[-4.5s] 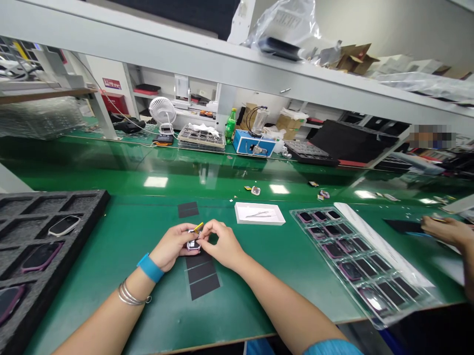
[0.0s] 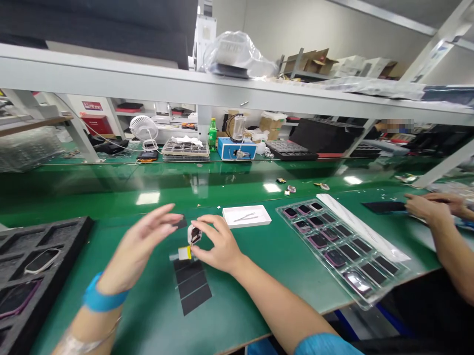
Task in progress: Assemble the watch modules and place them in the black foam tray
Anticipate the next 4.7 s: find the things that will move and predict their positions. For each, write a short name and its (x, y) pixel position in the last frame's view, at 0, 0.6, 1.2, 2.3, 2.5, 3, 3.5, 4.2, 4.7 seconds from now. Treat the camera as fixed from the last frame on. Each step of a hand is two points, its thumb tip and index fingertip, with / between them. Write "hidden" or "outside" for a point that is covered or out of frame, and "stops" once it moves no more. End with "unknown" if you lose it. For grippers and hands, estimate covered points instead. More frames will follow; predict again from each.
white watch module with yellow-taped battery: (194, 235) (181, 237) (182, 242) (181, 240) (182, 242) (183, 242) (186, 243) (188, 249) (175, 234)
left hand: (175, 234)/(177, 215) (187, 248)/(188, 228) (186, 255)/(185, 232) (182, 247)/(182, 229) (184, 249)/(183, 229) (186, 250)/(185, 230) (186, 248)/(189, 233) (192, 255)/(193, 237) (174, 235)/(175, 222)
right hand: (196, 244)/(191, 224) (192, 246)/(189, 238) (187, 249)/(186, 248) (210, 226)/(207, 227) (194, 240)/(191, 242) (194, 239)/(192, 243) (191, 240)/(191, 242) (190, 244)/(188, 248) (186, 254)/(188, 241)

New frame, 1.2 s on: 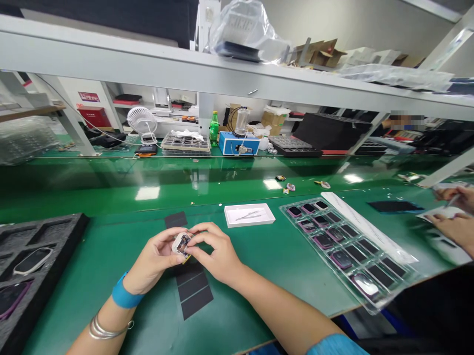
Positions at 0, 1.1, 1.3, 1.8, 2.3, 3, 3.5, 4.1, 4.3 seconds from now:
white watch module with yellow-taped battery: (182, 245) (181, 241) (182, 243) (184, 243) (185, 244) (187, 250) (174, 233) (188, 254) (184, 252)
left hand: (186, 256)/(185, 231) (182, 247)/(182, 227) (184, 249)/(183, 228) (187, 250)/(185, 229) (187, 248)/(190, 231) (192, 255)/(194, 236) (174, 234)/(175, 220) (195, 250)/(197, 241) (189, 245)/(189, 239)
right hand: (188, 249)/(187, 248) (212, 224)/(208, 225) (195, 239)/(192, 241) (195, 238)/(192, 242) (192, 240)/(191, 242) (191, 244)/(189, 248) (186, 254)/(188, 240) (194, 240)/(186, 234) (194, 236)/(188, 230)

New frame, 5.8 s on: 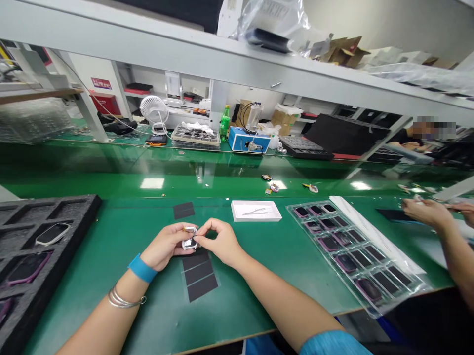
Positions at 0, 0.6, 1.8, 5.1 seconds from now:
left hand: (197, 232)/(197, 229) (196, 234)/(197, 229) (194, 229)/(199, 219) unknown
right hand: (196, 238)/(200, 237) (195, 241)/(194, 237) (196, 234)/(190, 233) unknown

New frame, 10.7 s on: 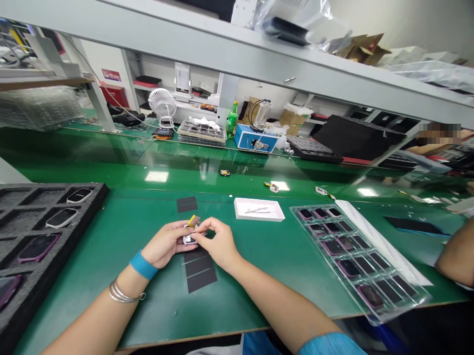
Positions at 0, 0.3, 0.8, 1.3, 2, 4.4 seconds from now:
left hand: (197, 229)/(199, 224) (197, 229)/(199, 224) (199, 232)/(201, 225) (199, 234)/(202, 223) (198, 231)/(201, 220) (203, 162)/(195, 158)
right hand: (193, 234)/(198, 232) (194, 234)/(196, 234) (196, 231)/(197, 216) (197, 229)/(193, 229) (196, 235)/(193, 216) (185, 257)/(182, 253)

